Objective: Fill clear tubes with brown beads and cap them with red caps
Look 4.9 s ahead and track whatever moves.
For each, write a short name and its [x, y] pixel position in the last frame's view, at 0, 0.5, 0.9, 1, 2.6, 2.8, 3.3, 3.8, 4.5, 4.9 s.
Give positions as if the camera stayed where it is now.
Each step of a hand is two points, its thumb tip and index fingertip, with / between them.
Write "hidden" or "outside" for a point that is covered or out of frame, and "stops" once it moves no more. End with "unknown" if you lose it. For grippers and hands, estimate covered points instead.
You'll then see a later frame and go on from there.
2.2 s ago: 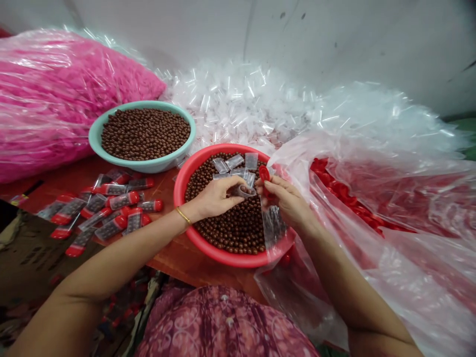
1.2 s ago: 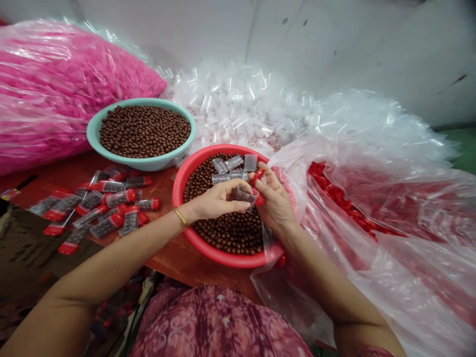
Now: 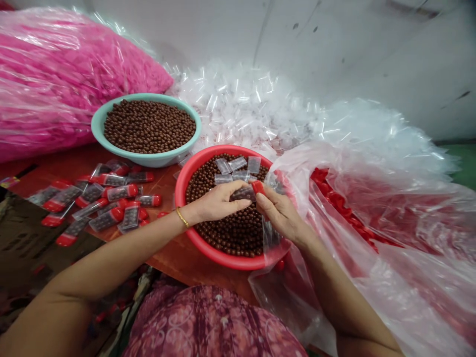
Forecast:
clear plastic tube: [244, 194] [243, 193] [240, 190] [242, 191] [114, 219] hidden hidden hidden hidden hidden
red cap: hidden [256, 189] [250, 186] [252, 189] [127, 214] hidden hidden hidden hidden hidden
clear plastic tube: hidden hidden hidden hidden [218, 197] [218, 197] [232, 196] [245, 195] [245, 196] [244, 191]
red cap: hidden hidden hidden hidden [323, 177] [317, 185] [328, 214] [302, 205] [269, 193] [265, 187]
red cap: hidden hidden hidden hidden hidden [301, 179] [286, 177] stops
left hand: [251, 203]/[255, 197] [251, 201]/[254, 194] [251, 198]/[249, 197] [253, 202]/[250, 197] [149, 244]/[155, 236] [189, 202]/[190, 201] [220, 200]/[216, 206] [245, 206]/[252, 200] [248, 208]/[250, 205] [250, 204]/[250, 200]

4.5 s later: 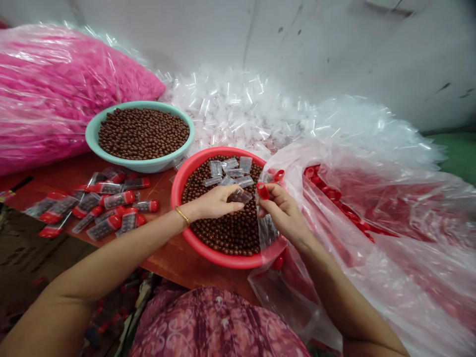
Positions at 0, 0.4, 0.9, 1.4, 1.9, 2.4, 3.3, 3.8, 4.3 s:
clear plastic tube: [240, 196] [238, 191] [240, 193] [236, 194] [235, 193] [239, 213] [104, 227] hidden hidden
red cap: [263, 191] [259, 186] [263, 189] [245, 187] [243, 188] [250, 213] [118, 221] hidden hidden
left hand: [244, 208]/[245, 204] [245, 204]/[244, 200] [246, 204]/[245, 202] [244, 204]/[245, 197] [240, 203]/[237, 201] [237, 222]/[240, 215] [122, 217]/[127, 216] [213, 182]/[214, 186] [225, 210]/[221, 216]
right hand: [259, 199]/[258, 195] [258, 197]/[251, 193] [251, 198]/[252, 193] [249, 196]/[239, 179] [246, 197]/[237, 184] [248, 169]/[229, 162] [272, 179]/[280, 178] [273, 179]/[278, 173] [276, 178]/[279, 172]

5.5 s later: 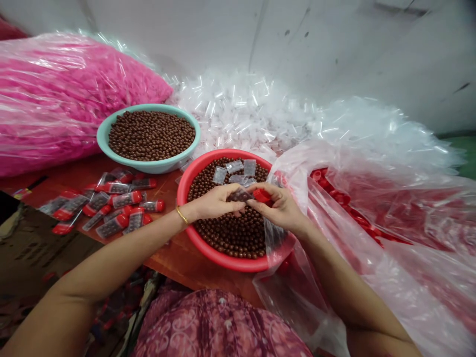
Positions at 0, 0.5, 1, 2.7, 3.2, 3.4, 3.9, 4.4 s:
clear plastic tube: [242, 195] [242, 187] [238, 192] [246, 232] [212, 221] hidden hidden hidden
red cap: [261, 195] [262, 183] [247, 185] [256, 232] [223, 219] hidden hidden hidden
red cap: hidden hidden hidden hidden hidden hidden [318, 175] [334, 189]
left hand: [246, 207]/[247, 202] [246, 200]/[246, 196] [247, 201]/[244, 197] [249, 244]/[247, 230] [237, 223]/[234, 222] unknown
right hand: [249, 200]/[246, 195] [258, 191]/[253, 189] [255, 198]/[245, 177] [250, 191]/[231, 182] [307, 176]/[278, 175] [326, 181]/[319, 190] [316, 181]/[319, 186] [325, 194]/[327, 185]

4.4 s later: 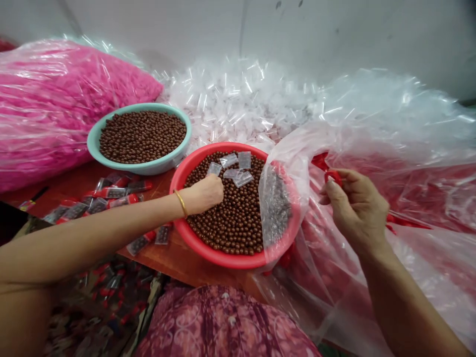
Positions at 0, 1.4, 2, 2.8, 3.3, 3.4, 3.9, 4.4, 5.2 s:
clear plastic tube: hidden [232, 184] [225, 170] [228, 178] [235, 184] [235, 184] [231, 178] [230, 178] [235, 186]
red cap: [332, 178] [254, 203] [243, 218] [259, 177] [250, 167] [251, 164] [252, 180] [253, 182] [267, 160]
left hand: [220, 194]/[214, 199] [237, 197]/[242, 184] [234, 186]/[235, 173] [234, 188]/[237, 177] [236, 196]/[244, 183] [236, 196]/[244, 182] [234, 188]/[239, 177] [233, 187]/[237, 177] [238, 198]/[245, 188]
right hand: [323, 183]/[325, 173] [245, 206]/[247, 204] [249, 217]/[245, 218] [246, 186]/[247, 189] [248, 177]/[248, 182] [240, 175]/[247, 180] [244, 189]/[251, 196] [243, 190]/[241, 191] [258, 145]/[248, 169]

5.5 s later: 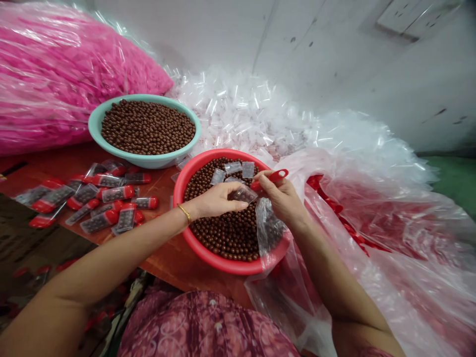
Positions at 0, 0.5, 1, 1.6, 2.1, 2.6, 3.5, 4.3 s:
clear plastic tube: [244, 194] [238, 188] [237, 190] [243, 213] [204, 212] hidden hidden hidden
red cap: [269, 178] [249, 183] [245, 184] [252, 213] [214, 211] hidden hidden hidden
clear plastic tube: [218, 177] [218, 177] [218, 177] [218, 177] [218, 177] [218, 177] hidden [246, 198]
red cap: hidden hidden hidden hidden hidden hidden [337, 225] [275, 192]
left hand: [247, 206]/[252, 201] [246, 200]/[248, 194] [246, 201]/[242, 197] [243, 225]/[239, 222] [227, 220]/[219, 222] unknown
right hand: [258, 175]/[254, 180] [253, 189]/[243, 173] [248, 193]/[239, 176] [252, 170]/[231, 164] [306, 170]/[273, 172] unknown

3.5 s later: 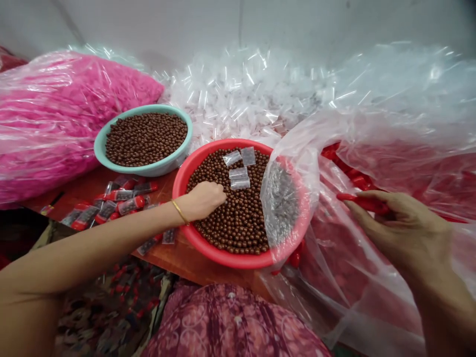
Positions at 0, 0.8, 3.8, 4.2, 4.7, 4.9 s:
red cap: [361, 201] [268, 178] hidden hidden hidden hidden
left hand: [216, 197]/[216, 202] [242, 202]/[246, 189] [197, 193]/[198, 195] [233, 190]/[233, 192] [241, 177]/[235, 197] [238, 169]/[235, 185]
right hand: [344, 202]/[351, 195] [267, 181]/[257, 185] [344, 183]/[352, 183] [326, 184]/[334, 183] [332, 183]/[335, 181] [329, 184]/[332, 182]

